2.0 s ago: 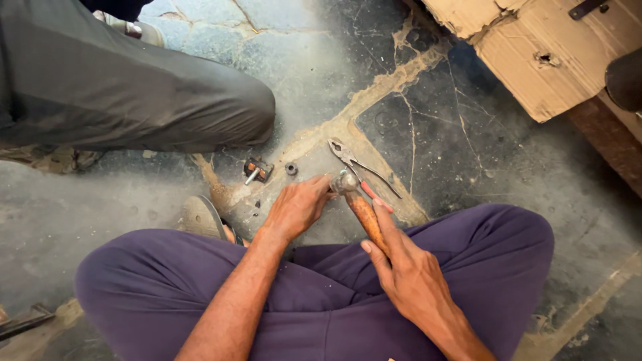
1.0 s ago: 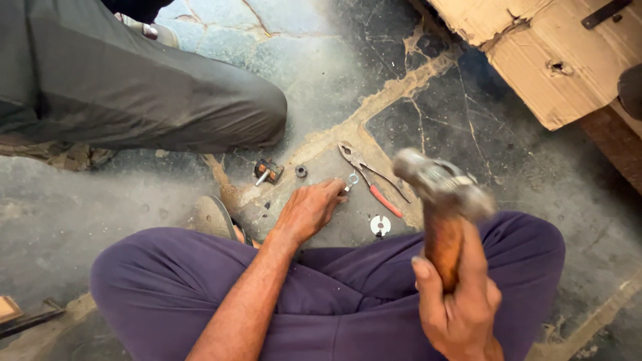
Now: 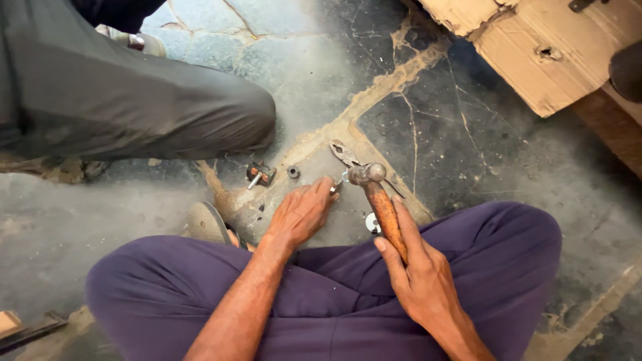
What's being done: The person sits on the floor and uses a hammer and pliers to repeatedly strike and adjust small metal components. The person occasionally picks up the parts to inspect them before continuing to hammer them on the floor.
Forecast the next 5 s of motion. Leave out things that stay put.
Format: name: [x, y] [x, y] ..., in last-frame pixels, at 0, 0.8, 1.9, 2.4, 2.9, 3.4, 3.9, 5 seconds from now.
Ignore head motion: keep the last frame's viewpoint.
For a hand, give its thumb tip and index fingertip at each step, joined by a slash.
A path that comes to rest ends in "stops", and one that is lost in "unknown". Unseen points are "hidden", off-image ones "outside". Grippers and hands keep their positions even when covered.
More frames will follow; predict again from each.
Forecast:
ball-peen hammer with wooden handle: [383, 209] [378, 208] [363, 213] [381, 209] [379, 209] [380, 209] [379, 209] [385, 218]
right hand: [381, 241]/[401, 197] [377, 244]/[397, 196] [369, 247]/[381, 201] [380, 242]/[398, 198] [379, 244]/[397, 199] [378, 241]/[398, 197] [377, 241]/[396, 198] [374, 244]/[394, 196]

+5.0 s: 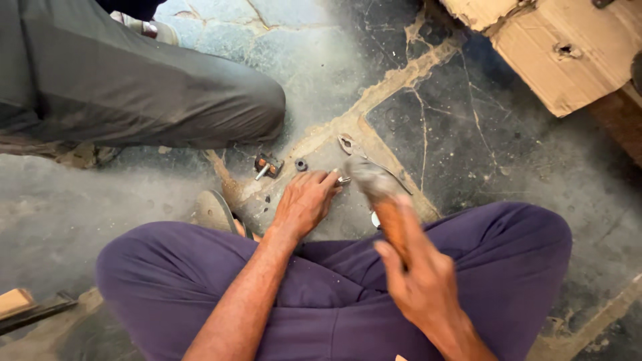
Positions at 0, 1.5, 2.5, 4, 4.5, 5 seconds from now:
ball-peen hammer with wooden handle: [390, 214] [384, 208] [390, 171] [395, 154] stops
metal bracket with round hole: [341, 180] [341, 181] [339, 180] [332, 184] [317, 178] [338, 164]
small steel pin punch: [340, 180] [337, 180] [333, 180] [369, 159] [340, 172] [342, 176]
left hand: [337, 192]/[337, 176] [335, 190]/[331, 182] [331, 192]/[328, 185] [325, 202]/[329, 176] [312, 188]/[316, 165] [332, 177]/[331, 151]
right hand: [378, 239]/[401, 192] [383, 241]/[402, 193] [385, 202]/[405, 155] [391, 132]/[385, 140] [339, 180]/[348, 175] [342, 188]/[347, 173]

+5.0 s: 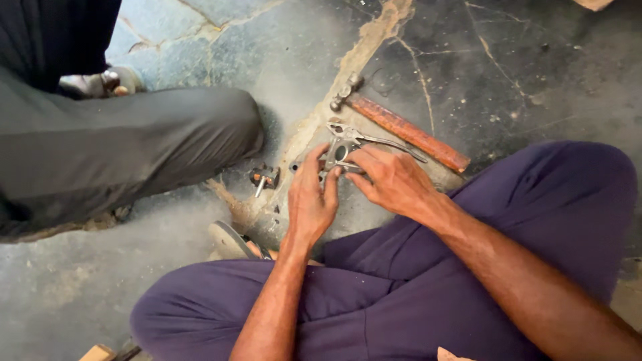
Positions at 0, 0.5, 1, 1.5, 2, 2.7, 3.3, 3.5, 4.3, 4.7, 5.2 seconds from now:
small steel pin punch: [346, 165] [352, 164] [357, 164] [367, 135] [358, 158] [354, 161] [358, 172] [357, 174] [356, 149] [361, 158] [356, 171]
left hand: [336, 169]/[326, 143] [342, 172]/[333, 145] [341, 174]/[336, 147] [328, 183]/[335, 151] [333, 180]/[333, 151] [334, 184]/[332, 153] [337, 178]/[328, 152] [341, 176]/[332, 150] [335, 179]/[340, 153] stops
right hand: [350, 178]/[350, 161] [355, 172]/[357, 161] [353, 171]/[360, 166] [361, 145]/[362, 140] [350, 167]/[349, 157] [348, 172]/[349, 163] [350, 174]/[354, 162] [350, 178]/[352, 166] [353, 153]/[352, 145] [355, 165]/[355, 158] [348, 179]/[350, 170]

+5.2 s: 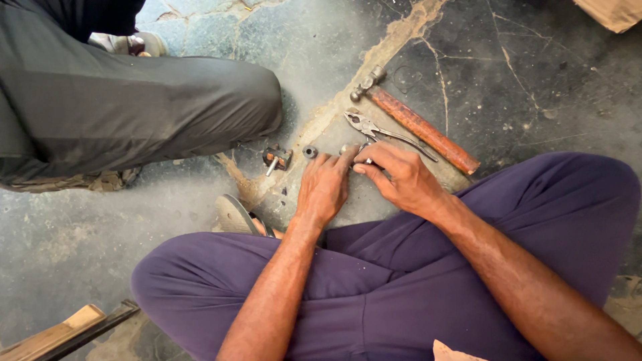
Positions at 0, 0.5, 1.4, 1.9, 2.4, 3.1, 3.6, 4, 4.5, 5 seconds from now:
ball-peen hammer with wooden handle: [410, 121] [410, 121] [410, 121] [410, 121] [410, 121] [406, 117] [408, 100] [402, 182] [398, 189] [397, 187]
metal bracket with round hole: [349, 152] [348, 162] [350, 153] [351, 152] [348, 151] [355, 157] stops
left hand: [343, 174]/[355, 145] [344, 176]/[349, 142] [344, 172]/[353, 153] [344, 173]/[353, 153] [352, 172]/[352, 157] [358, 168]/[356, 162] stops
right hand: [358, 168]/[362, 159] [356, 169]/[359, 159] [357, 171]/[356, 161] [359, 174]/[356, 163] [358, 171]/[355, 165] [388, 126]/[405, 101] [400, 111]/[412, 89] [412, 219]/[422, 165] [412, 226]/[419, 174] [409, 225]/[421, 176]

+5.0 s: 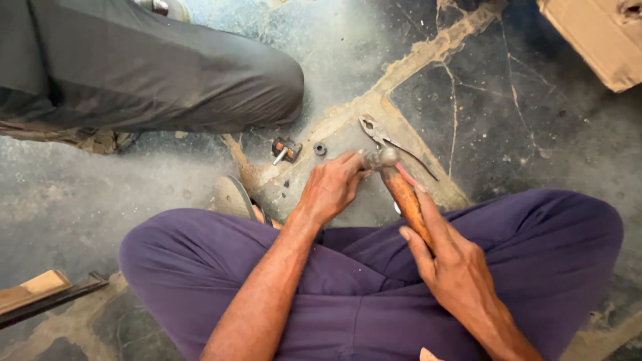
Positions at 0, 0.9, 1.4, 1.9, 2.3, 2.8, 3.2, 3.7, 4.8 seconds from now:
ball-peen hammer with wooden handle: [403, 195] [406, 191] [407, 192] [397, 193] [434, 210] [451, 210] [400, 198] [392, 195] [396, 196]
right hand: [407, 234]/[427, 188] [406, 231]/[426, 184] [405, 230]/[425, 185] [400, 232]/[418, 183] [415, 236]/[452, 192] [431, 238]/[476, 195] [406, 238]/[427, 191] [398, 237]/[415, 189] [398, 230]/[416, 185]

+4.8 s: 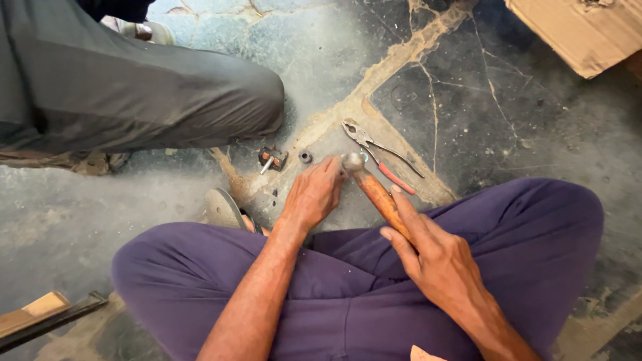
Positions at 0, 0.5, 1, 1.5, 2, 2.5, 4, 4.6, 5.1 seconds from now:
ball-peen hammer with wooden handle: [379, 197] [376, 195] [377, 197] [372, 199] [375, 193] [391, 197] [394, 116] stops
metal bracket with round hole: [342, 172] [343, 171] [345, 170] [347, 168] [348, 167] [350, 166] [352, 155] [344, 158] [344, 148]
small steel pin punch: hidden hidden hidden hidden hidden [347, 165] [346, 150] [388, 120] [372, 158]
left hand: [342, 178]/[340, 167] [338, 180]/[341, 165] [343, 177]/[340, 170] [340, 177]/[340, 165] [339, 178]/[339, 169] [343, 177]/[340, 171] [354, 163]/[344, 158] [349, 165]/[337, 149] [341, 159]/[329, 152]
right hand: [386, 230]/[399, 184] [386, 228]/[402, 181] [386, 229]/[403, 184] [382, 236]/[393, 188] [386, 232]/[400, 184] [395, 235]/[414, 183] [376, 146]/[381, 117] [390, 129]/[386, 135] [371, 166]/[378, 165]

